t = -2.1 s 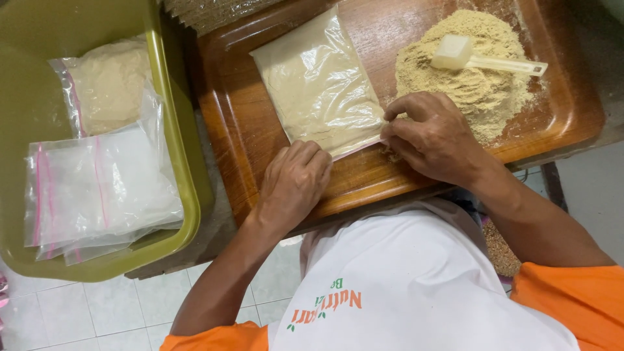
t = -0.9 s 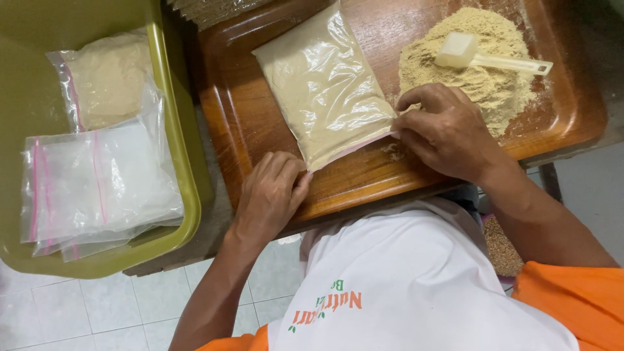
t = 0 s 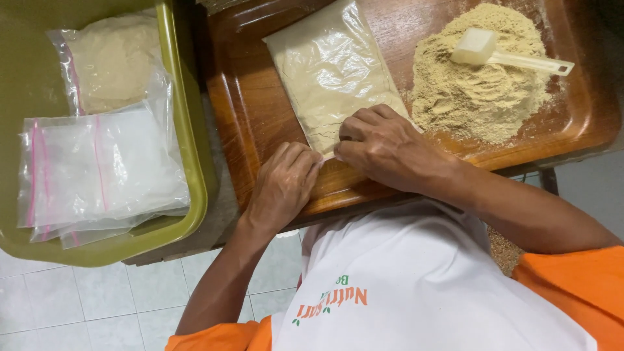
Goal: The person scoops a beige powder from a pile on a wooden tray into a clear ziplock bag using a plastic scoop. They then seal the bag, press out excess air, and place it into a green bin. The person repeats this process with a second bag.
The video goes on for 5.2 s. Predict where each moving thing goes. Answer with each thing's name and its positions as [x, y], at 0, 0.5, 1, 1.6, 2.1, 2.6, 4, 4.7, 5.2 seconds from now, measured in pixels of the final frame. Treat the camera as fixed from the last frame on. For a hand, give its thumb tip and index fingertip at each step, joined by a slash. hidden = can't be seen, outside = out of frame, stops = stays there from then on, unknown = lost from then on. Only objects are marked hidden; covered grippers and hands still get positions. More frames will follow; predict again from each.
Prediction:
clear ziplock bag of beige powder: [336, 78] [337, 77] [338, 75] [335, 76] [336, 75] [335, 77] [333, 84] [336, 94] [324, 70]
left hand: [319, 164]/[319, 163] [320, 162]/[322, 161] [322, 164]/[324, 164] [322, 164]/[322, 163] [331, 158]/[327, 164] [352, 152]/[343, 155] [329, 170]/[329, 167] [329, 146]/[328, 146] [335, 93]/[311, 53]
right hand: [346, 151]/[350, 157] [341, 150]/[343, 156] [338, 152]/[340, 159] [353, 146]/[357, 152] [359, 146]/[364, 150] [368, 147]/[369, 145] [400, 150]/[400, 144] [412, 147]/[409, 145] [408, 26]/[417, 38]

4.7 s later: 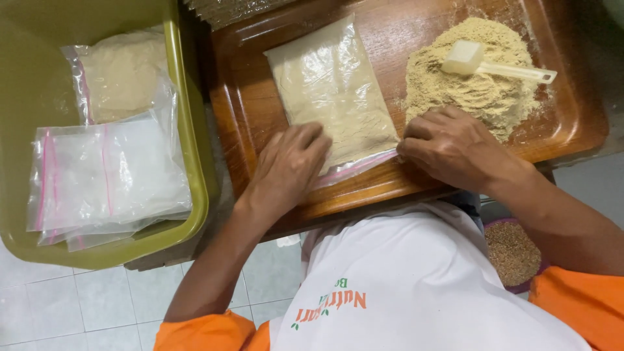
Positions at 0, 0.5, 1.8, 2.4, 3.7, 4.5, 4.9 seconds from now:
clear ziplock bag of beige powder: [332, 101] [321, 79] [320, 99] [322, 98] [330, 88] [329, 95] [327, 95]
left hand: [326, 151]/[325, 151] [332, 100]/[309, 63] [323, 165]/[297, 130] [314, 160]/[287, 125] [297, 130]/[275, 97] [302, 133]/[276, 101] [304, 137]/[285, 104]
right hand: [407, 152]/[404, 150] [400, 38]/[409, 49] [301, 91]/[288, 33] [308, 82]/[308, 26] [299, 135]/[277, 98] [328, 115]/[316, 66] [324, 112]/[314, 62]

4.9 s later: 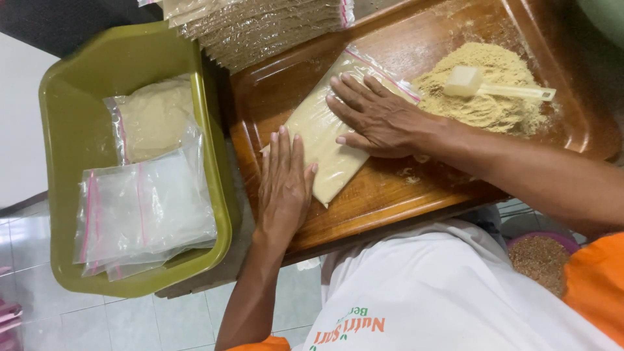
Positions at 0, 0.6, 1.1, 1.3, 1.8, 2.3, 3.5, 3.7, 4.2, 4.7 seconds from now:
clear ziplock bag of beige powder: [336, 125] [342, 121] [345, 122] [345, 123] [350, 124] [349, 124] [330, 123] [332, 120] [324, 121] [312, 117]
left hand: [317, 165]/[298, 136] [314, 168]/[300, 138] [317, 160]/[306, 128] [333, 125]/[333, 91] [362, 37]/[373, 36] [355, 60]/[358, 56] [344, 174]/[347, 148] [401, 186]/[377, 173] [342, 174]/[341, 175] [311, 166]/[311, 174]
right hand: [334, 141]/[323, 96] [394, 60]/[380, 51] [378, 54]/[394, 74] [383, 71]/[385, 80] [401, 82]/[394, 83] [400, 74]/[388, 55] [401, 125]/[402, 136] [395, 130]/[399, 138] [414, 123]/[407, 98] [396, 133]/[396, 125]

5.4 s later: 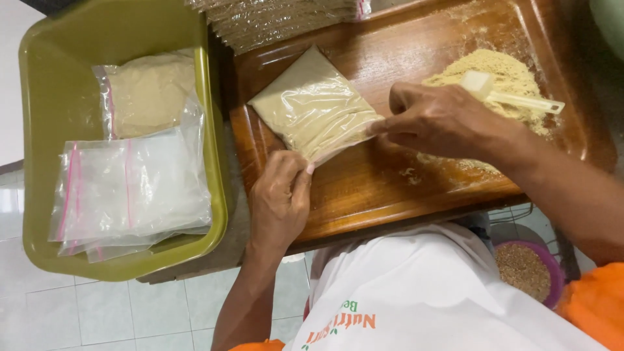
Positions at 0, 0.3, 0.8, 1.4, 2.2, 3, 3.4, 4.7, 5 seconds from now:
left hand: [308, 165]/[310, 175] [305, 163]/[308, 173] [311, 171]/[314, 178] [345, 174]/[339, 174] [336, 174]/[345, 180] [348, 175]/[347, 179] [347, 176]/[347, 176] [352, 172]/[352, 176] [352, 173]/[353, 175]
right hand: [394, 133]/[381, 131] [393, 122]/[386, 121] [395, 122]/[391, 123] [399, 140]/[399, 145] [399, 175]/[382, 160] [385, 170]/[366, 170] [374, 164]/[364, 162] [371, 167]/[366, 165] [370, 166]/[367, 167]

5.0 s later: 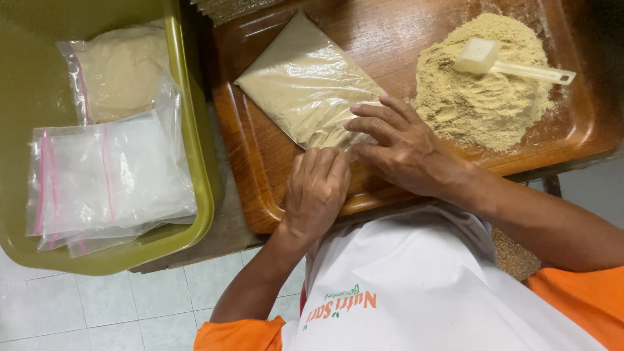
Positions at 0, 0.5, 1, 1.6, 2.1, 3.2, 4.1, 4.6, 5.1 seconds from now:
left hand: [343, 156]/[345, 158] [343, 157]/[345, 161] [343, 153]/[345, 160] [347, 148]/[350, 159] [350, 154]/[353, 159] [358, 152]/[359, 159] [350, 156]/[355, 158] stops
right hand: [362, 147]/[359, 149] [364, 140]/[362, 146] [378, 142]/[364, 135] [383, 139]/[377, 135] [401, 143]/[405, 140] [393, 151]/[393, 148] [410, 132]/[406, 115] [396, 136]/[400, 136] [395, 139]/[397, 138]

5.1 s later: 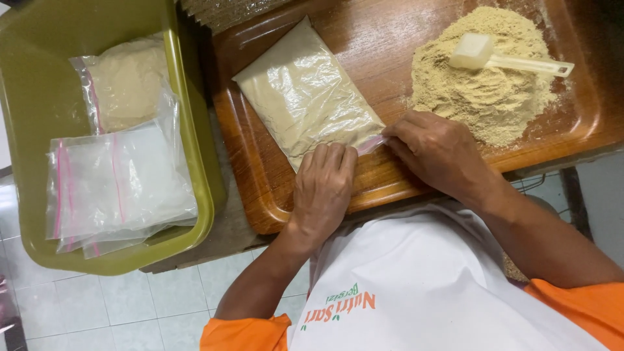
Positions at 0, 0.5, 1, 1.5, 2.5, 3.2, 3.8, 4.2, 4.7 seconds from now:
left hand: [344, 155]/[348, 159] [345, 157]/[349, 159] [348, 157]/[352, 162] [353, 156]/[355, 163] [357, 153]/[361, 157] [365, 153]/[368, 158] [365, 150]/[366, 156] [363, 150]/[363, 159] [363, 149]/[367, 152]

